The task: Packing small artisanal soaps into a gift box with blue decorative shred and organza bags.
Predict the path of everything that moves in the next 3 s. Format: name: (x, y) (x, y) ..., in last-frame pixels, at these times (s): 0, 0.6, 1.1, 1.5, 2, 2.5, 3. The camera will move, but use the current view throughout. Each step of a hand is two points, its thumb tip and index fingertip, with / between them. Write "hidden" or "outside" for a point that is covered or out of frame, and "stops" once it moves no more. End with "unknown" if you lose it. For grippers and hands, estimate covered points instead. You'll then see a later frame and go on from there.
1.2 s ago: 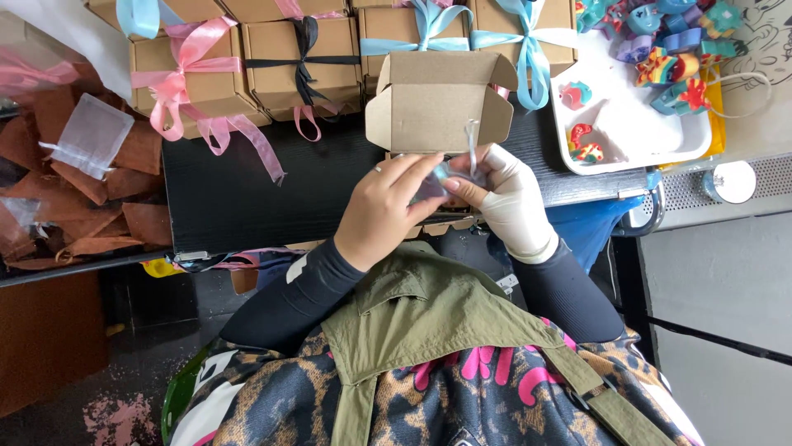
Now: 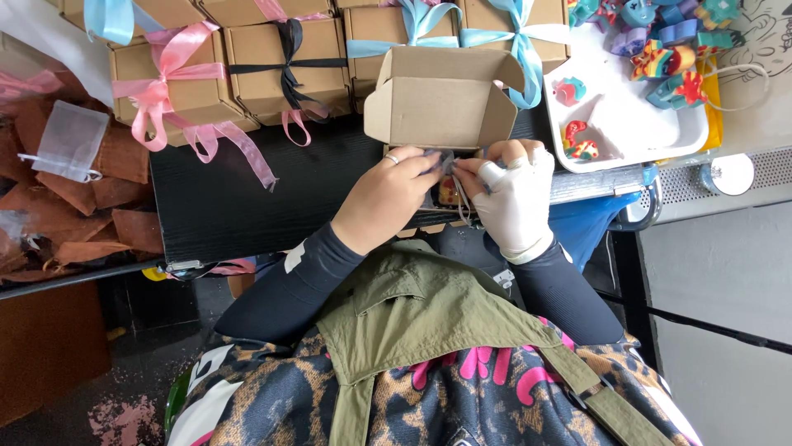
sheer organza bag with blue and purple soaps: (438, 168) (423, 181) (414, 189) (414, 183) (407, 188) (403, 190) (402, 203)
open brown cardboard gift box: (437, 155) (419, 164) (417, 162) (417, 162) (417, 162) (413, 163) (416, 179)
left hand: (420, 185)/(437, 171) (425, 232)/(425, 188) (418, 224)/(413, 191) (417, 222)/(410, 189) (406, 225)/(403, 209) (413, 228)/(346, 152) (405, 232)/(327, 164)
right hand: (459, 174)/(465, 165) (434, 226)/(453, 170) (455, 212)/(464, 201) (416, 239)/(418, 211) (444, 208)/(463, 206) (467, 159)/(489, 112) (442, 237)/(463, 140)

